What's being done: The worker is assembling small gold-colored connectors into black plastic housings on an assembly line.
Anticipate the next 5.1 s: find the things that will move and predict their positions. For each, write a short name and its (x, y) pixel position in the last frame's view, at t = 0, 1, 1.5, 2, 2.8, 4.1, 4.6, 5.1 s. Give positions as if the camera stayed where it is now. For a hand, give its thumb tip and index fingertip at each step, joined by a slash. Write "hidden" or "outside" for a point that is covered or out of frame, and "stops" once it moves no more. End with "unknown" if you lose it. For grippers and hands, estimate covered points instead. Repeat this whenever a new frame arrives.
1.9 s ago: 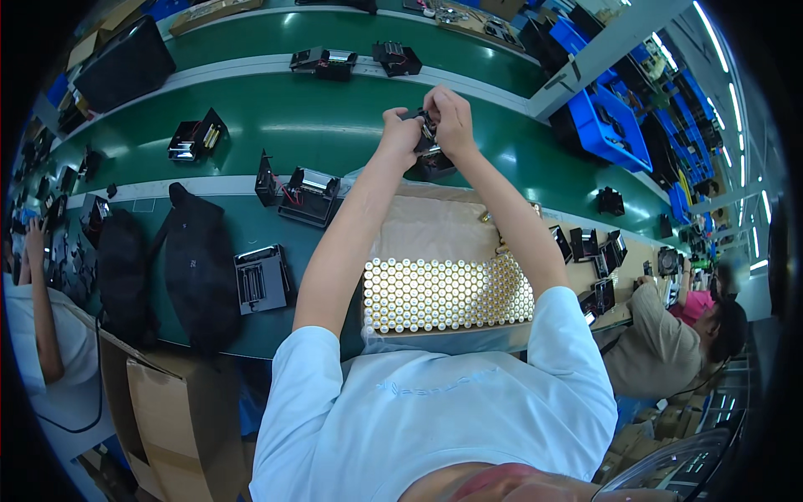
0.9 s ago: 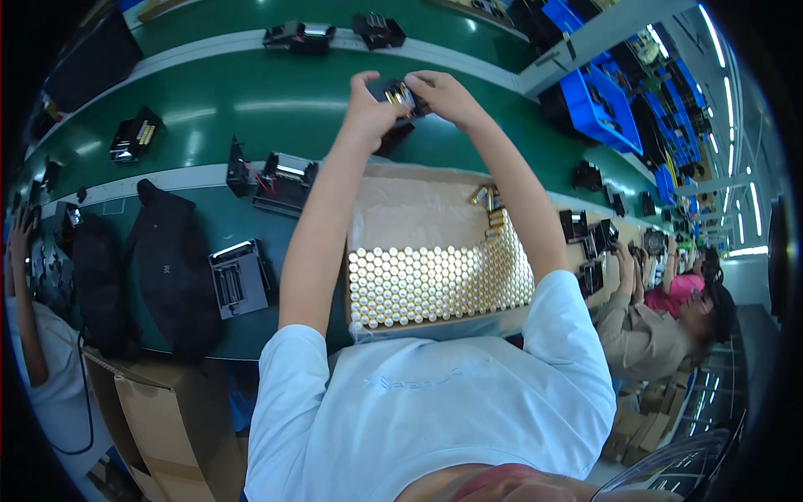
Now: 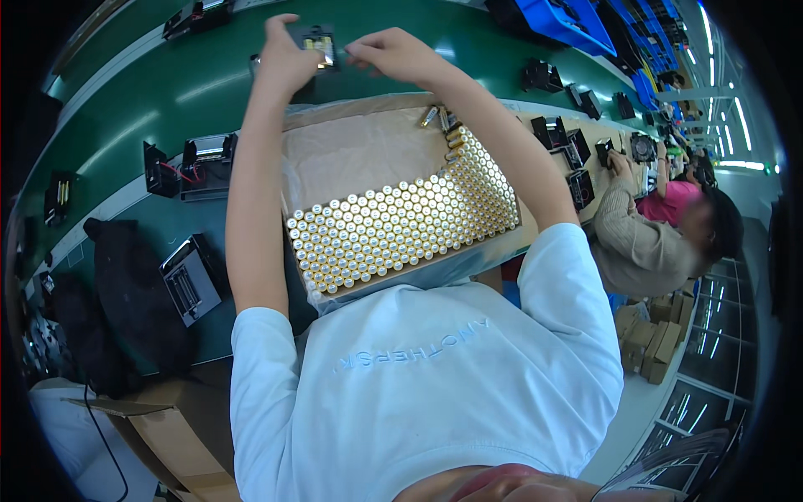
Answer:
black plastic housing with battery lid: (201, 167) (201, 167) (201, 167) (204, 170) (193, 174) (157, 104) (141, 111) (141, 101)
bunch of gold batteries: (319, 50) (127, 137) stops
bunch of gold batteries: hidden (450, 176) (445, 121) (440, 139) (433, 165) (167, 78) (179, 78) (166, 84)
left hand: (322, 55)/(299, 21) (186, 60)/(166, 52) (152, 131)/(145, 107) (139, 169)/(137, 127) (144, 193)/(156, 142) (164, 64)/(169, 64) (176, 71)/(167, 67) (170, 89)/(156, 74)
right hand: (353, 55)/(350, 60) (467, 181)/(450, 173) (455, 133)/(450, 125) (420, 123)/(421, 124) (437, 145)/(437, 141) (169, 85)/(183, 83) (169, 49)/(176, 35) (169, 60)/(176, 72)

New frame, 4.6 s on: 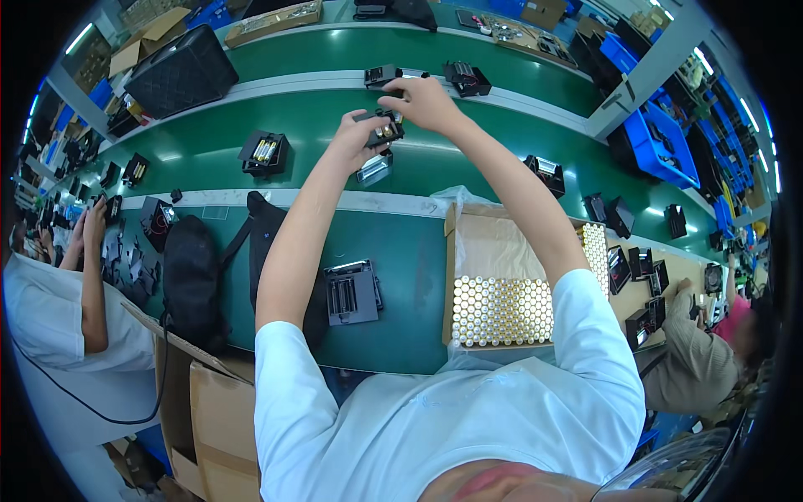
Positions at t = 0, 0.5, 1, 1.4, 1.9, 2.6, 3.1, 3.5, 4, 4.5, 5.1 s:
black plastic housing with battery lid: (380, 141) (377, 133) (315, 147) stops
black plastic housing with battery lid: (545, 176) (545, 176) (545, 176) (526, 175) (508, 159) (485, 158) (469, 146) (459, 137) (427, 128) (422, 131) (273, 148)
black plastic housing with battery lid: (610, 213) (610, 213) (610, 213) (610, 213) (610, 213) (610, 213) (610, 213) (610, 213) (610, 213) (610, 213) (458, 176)
bunch of gold batteries: (386, 129) (365, 127) (336, 143) (313, 157) (313, 157) (313, 157) (313, 157) (313, 157) hidden hidden hidden
bunch of gold batteries: hidden hidden hidden hidden (526, 238) (465, 132) (465, 125) (448, 131) (419, 121) (425, 129) (330, 133)
left hand: (380, 122)/(366, 113) (369, 134)/(355, 113) (423, 142)/(458, 114) (452, 156)/(472, 146) (479, 141)/(473, 134) (467, 125)/(480, 131) (457, 118)/(460, 121) (456, 121)/(439, 118) (453, 130)/(425, 114) (443, 133)/(423, 118) (376, 127)/(349, 114)
right hand: (386, 102)/(388, 93) (373, 109)/(371, 121) (554, 227)/(551, 221) (557, 238)/(559, 235) (550, 244)/(553, 241) (492, 138)/(499, 139) (479, 138)/(469, 129) (486, 146)/(477, 129) (556, 274)/(553, 270) (457, 121)/(455, 116) (439, 176)/(420, 153)

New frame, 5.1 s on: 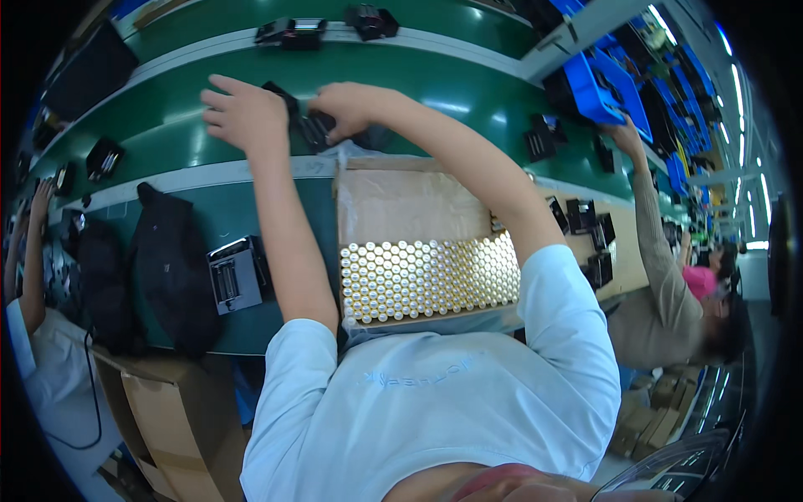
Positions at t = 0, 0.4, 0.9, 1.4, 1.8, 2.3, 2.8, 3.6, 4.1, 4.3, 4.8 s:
black plastic housing with battery lid: (326, 128) (398, 106) (420, 114) (410, 100) (395, 90) (325, 91) (281, 99) (279, 91) (151, 126) stops
black plastic housing with battery lid: (543, 137) (543, 137) (543, 137) (543, 137) (543, 137) (543, 137) (543, 137) (543, 137) (543, 137) (395, 99) (384, 86)
bunch of gold batteries: (234, 98) (175, 119) (175, 119) (175, 119) (175, 119) (175, 119) (175, 119) (175, 119) (175, 119) (175, 119) hidden
bunch of gold batteries: hidden hidden hidden (519, 213) (446, 153) (320, 78) (272, 92) (281, 86) (192, 104) (161, 115) (161, 115)
left hand: (256, 86)/(226, 78) (354, 73)/(346, 67) (390, 90)/(389, 86) (372, 85)/(368, 74) (360, 69)/(362, 67) (326, 65)/(328, 70) (320, 75)/(302, 74) (314, 92)/(279, 75) (324, 94)/(339, 64) (351, 116)/(367, 98) (359, 89)/(347, 76)
right hand: (334, 129)/(313, 106) (389, 103)/(380, 58) (488, 224)/(497, 219) (483, 211)/(493, 209) (379, 59)/(405, 75) (340, 61)/(356, 69) (326, 70)/(339, 74) (306, 74)/(318, 77) (474, 178)/(466, 166) (493, 203)/(490, 193) (473, 198)/(473, 190)

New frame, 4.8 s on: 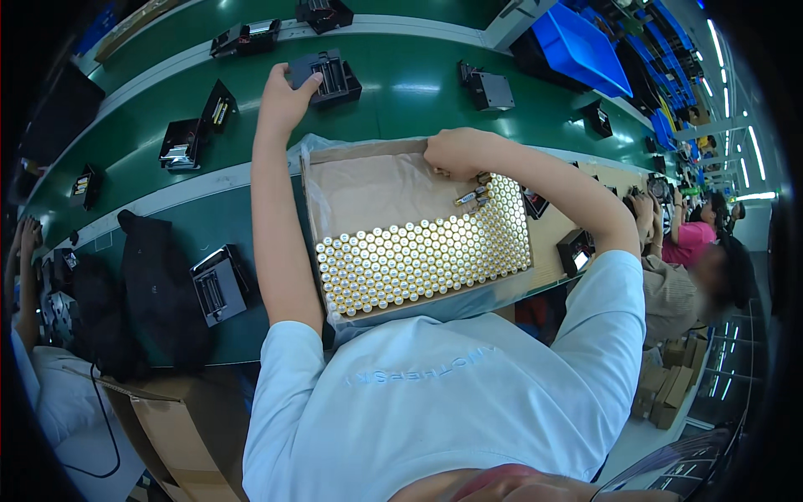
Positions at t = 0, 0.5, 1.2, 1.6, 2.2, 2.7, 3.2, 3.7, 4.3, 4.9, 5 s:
black plastic housing with battery lid: (325, 79) (317, 87) (292, 85) (285, 86) (264, 86) (105, 180) stops
black plastic housing with battery lid: (487, 88) (487, 88) (487, 88) (487, 88) (487, 88) (367, 79) (394, 104) (390, 103) (361, 98) (326, 93) (334, 92)
bunch of gold batteries: (440, 171) (314, 62) (294, 73) (287, 73) (267, 80) (234, 117) (234, 117) (234, 117) (234, 117) (234, 117) hidden
bunch of gold batteries: hidden hidden hidden hidden hidden hidden hidden (470, 199) (373, 70) (334, 93) (342, 82)
left hand: (317, 81)/(305, 70) (308, 64)/(296, 58) (297, 71)/(265, 71) (315, 81)/(275, 59) (285, 84)/(254, 69) (310, 78)/(290, 59) (372, 84)/(361, 66) (364, 81)/(356, 73) (362, 65)/(349, 57) (344, 59)/(325, 55) (349, 62)/(327, 54)
right hand: (450, 173)/(450, 165) (315, 73)/(333, 72) (307, 68)/(303, 55) (277, 31)/(264, 29) (313, 58)/(318, 49) (354, 83)/(341, 50) (402, 103)/(397, 68) (469, 193)/(466, 184) (363, 78)/(372, 73) (360, 93)/(352, 72) (367, 91)/(358, 65)

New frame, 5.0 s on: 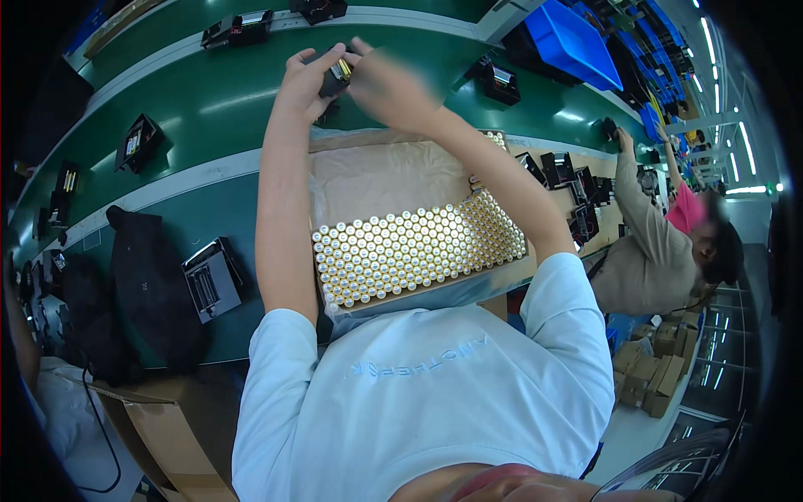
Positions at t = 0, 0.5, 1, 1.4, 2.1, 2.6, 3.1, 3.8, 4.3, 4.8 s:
black plastic housing with battery lid: (336, 75) (328, 67) (326, 73) (292, 62) (245, 108) stops
black plastic housing with battery lid: (496, 80) (496, 80) (496, 80) (496, 80) (392, 76) (362, 94) (358, 91) (335, 77) (320, 74) (321, 78)
bunch of gold batteries: (340, 70) (326, 63) (339, 77) (309, 82) (249, 97) stops
single gold battery: hidden (466, 142) (396, 69) (312, 58) (260, 92) stops
bunch of gold batteries: hidden hidden hidden hidden hidden (479, 183) (485, 199) (390, 88) (333, 57) (323, 71)
left hand: (339, 59)/(316, 52) (342, 70)/(308, 46) (341, 73)/(319, 52) (319, 69)/(298, 50) (340, 79)/(336, 52) (349, 84)/(353, 75) (341, 78)/(344, 68) (321, 52)/(315, 53) (328, 52)/(319, 49) (325, 57)/(296, 52)
right hand: (358, 85)/(350, 59) (472, 141)/(482, 136) (414, 76)/(416, 62) (327, 68)/(325, 61) (417, 66)/(403, 45) (494, 178)/(465, 175) (495, 204)/(473, 200) (395, 81)/(397, 85) (335, 69)/(341, 71) (350, 92)/(337, 69)

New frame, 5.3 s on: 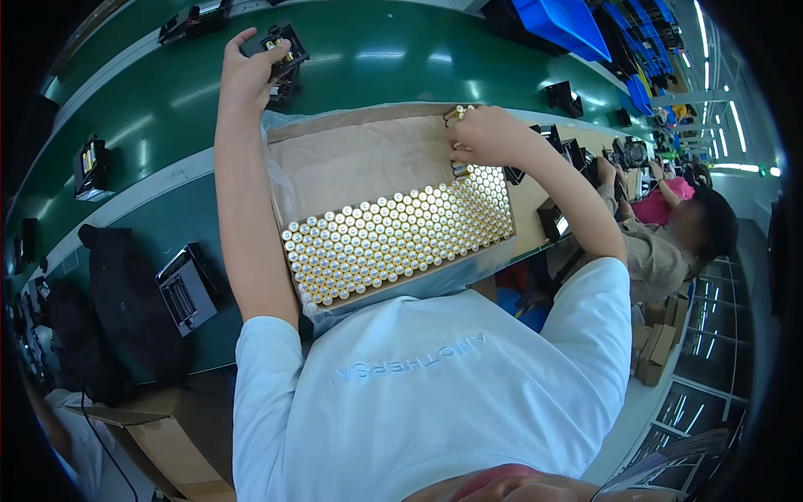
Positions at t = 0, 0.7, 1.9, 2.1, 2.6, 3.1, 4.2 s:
black plastic housing with battery lid: (281, 58) (296, 64) (175, 131) stops
black plastic housing with battery lid: (188, 289) (188, 289) (188, 289) (188, 289) (184, 289) (190, 260) (318, 120)
bunch of gold batteries: (279, 50) (301, 65) (171, 135) stops
single gold battery: (457, 147) (320, 46) (174, 127) stops
bunch of gold batteries: hidden hidden hidden (462, 166) (467, 174) (487, 170) (485, 94)
left hand: (289, 46)/(256, 33) (289, 49)/(266, 34) (172, 171)/(144, 172) (169, 285)/(138, 296) (172, 303)/(139, 315) (169, 279)/(140, 276) (295, 98)/(275, 86)
right hand: (463, 145)/(462, 139) (345, 45)/(339, 43) (446, 123)/(427, 121) (490, 151)/(467, 148) (486, 173)/(466, 173) (501, 171)/(482, 169) (486, 97)/(478, 93)

